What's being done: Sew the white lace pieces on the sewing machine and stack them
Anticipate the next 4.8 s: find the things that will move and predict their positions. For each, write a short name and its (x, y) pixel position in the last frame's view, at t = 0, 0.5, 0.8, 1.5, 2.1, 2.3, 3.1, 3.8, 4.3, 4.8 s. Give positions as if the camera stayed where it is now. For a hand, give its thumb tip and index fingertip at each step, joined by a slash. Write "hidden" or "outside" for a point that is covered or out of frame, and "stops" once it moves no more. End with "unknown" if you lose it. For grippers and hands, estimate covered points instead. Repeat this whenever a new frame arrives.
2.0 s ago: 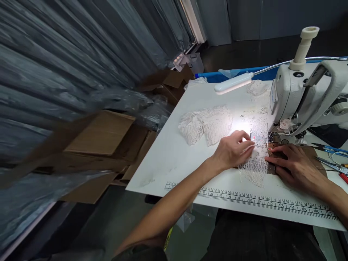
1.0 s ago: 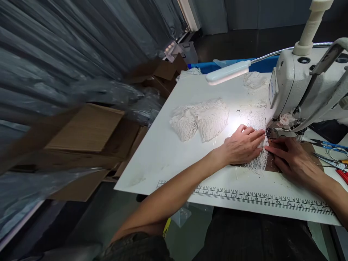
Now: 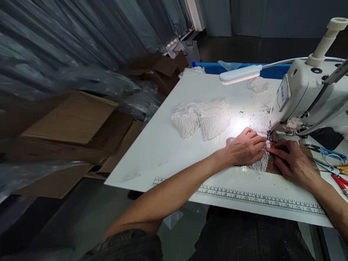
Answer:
white lace piece: (260, 157) (260, 156) (261, 153) (258, 145) (264, 149) (263, 149) (263, 146) (261, 142) (259, 143) (260, 140)
left hand: (264, 149)/(265, 145) (264, 147)/(263, 143) (266, 145)/(265, 137) (259, 125)/(259, 123) (267, 155)/(261, 155) (272, 158)/(267, 152) (269, 155)/(267, 156) (265, 160)/(263, 161) (266, 169)/(261, 163) (262, 168)/(261, 162)
right hand: (275, 156)/(267, 150) (274, 153)/(266, 145) (275, 150)/(267, 145) (299, 166)/(289, 154) (286, 164)/(277, 153) (272, 155)/(270, 150) (275, 168)/(267, 158) (276, 155)/(267, 149) stops

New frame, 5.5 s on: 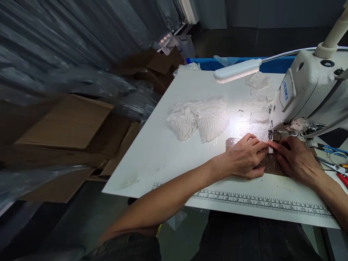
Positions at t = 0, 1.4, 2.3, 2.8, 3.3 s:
white lace piece: (257, 134) (256, 124) hidden hidden (258, 117)
left hand: (266, 166)/(265, 152) (267, 160)/(269, 138) unknown
right hand: (277, 152)/(267, 142) (288, 139)/(278, 142) (285, 176)/(286, 163) unknown

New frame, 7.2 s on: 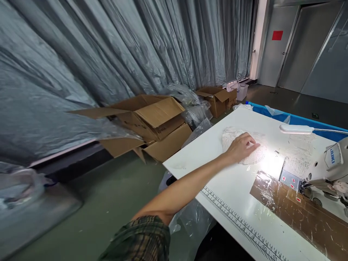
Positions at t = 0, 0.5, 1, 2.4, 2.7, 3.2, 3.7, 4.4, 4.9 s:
white lace piece: (253, 149) (254, 148) (299, 240) (304, 210) (285, 205) (282, 204) (279, 203) stops
left hand: (257, 145)/(253, 146) (254, 149)/(251, 154) (303, 248)/(296, 247) (300, 199)/(297, 193) (290, 202)/(287, 183) (283, 194)/(281, 178) (281, 193)/(280, 176) stops

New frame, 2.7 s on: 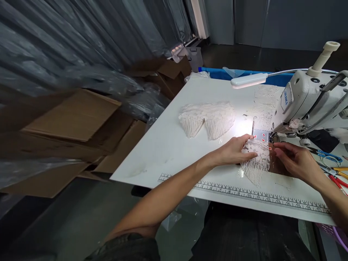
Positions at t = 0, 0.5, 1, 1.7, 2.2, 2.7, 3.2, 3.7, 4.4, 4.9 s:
left hand: (259, 155)/(256, 140) (254, 151)/(251, 138) (252, 151)/(250, 137) (252, 150)/(249, 137) (252, 150)/(249, 138) (251, 149)/(249, 137) (249, 151)/(249, 137) (252, 157)/(248, 130) (261, 152)/(262, 150) (265, 157)/(263, 146)
right hand: (272, 150)/(268, 147) (272, 155)/(264, 147) (274, 152)/(265, 142) (278, 158)/(264, 152) (273, 165)/(262, 160) (272, 165)/(261, 161) (273, 165)/(260, 159) (273, 165)/(260, 160) (272, 164)/(260, 160) (274, 163)/(263, 158)

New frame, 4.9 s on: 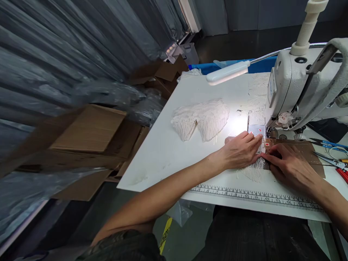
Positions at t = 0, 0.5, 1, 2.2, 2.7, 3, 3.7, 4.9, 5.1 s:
white lace piece: (256, 160) (258, 155) (258, 154) (258, 153) (260, 149) (259, 146) (260, 144) stops
left hand: (262, 154)/(260, 142) (262, 149)/(262, 137) (261, 147)/(263, 136) (264, 149)/(261, 146) (264, 143)/(264, 135) (263, 138)/(264, 131) (261, 155)/(259, 149) (262, 151)/(262, 152) (262, 153)/(261, 154)
right hand: (272, 160)/(260, 155) (274, 155)/(263, 149) (274, 155)/(264, 150) (274, 152)/(264, 148) (274, 147)/(266, 140) (274, 150)/(265, 143) (285, 151)/(272, 143) (274, 166)/(262, 158) (274, 166)/(263, 158)

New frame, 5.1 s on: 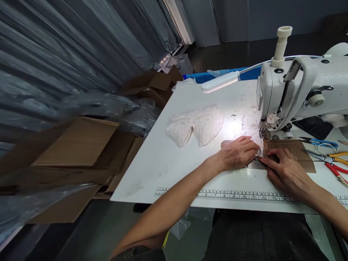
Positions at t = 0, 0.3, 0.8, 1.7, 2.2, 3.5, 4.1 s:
white lace piece: (253, 144) (253, 142) (253, 140) (253, 140) (252, 136) (247, 126) (245, 121)
left hand: (256, 153)/(256, 154) (257, 152)/(256, 155) (258, 154)/(255, 156) (256, 162)/(255, 159) (254, 162)/(254, 156) (254, 153)/(257, 143) (257, 152)/(258, 137)
right hand: (269, 165)/(258, 158) (269, 166)/(258, 159) (270, 149)/(261, 142) (269, 153)/(259, 148) (269, 150)/(259, 145) (267, 148)/(259, 140) (274, 132)/(271, 138)

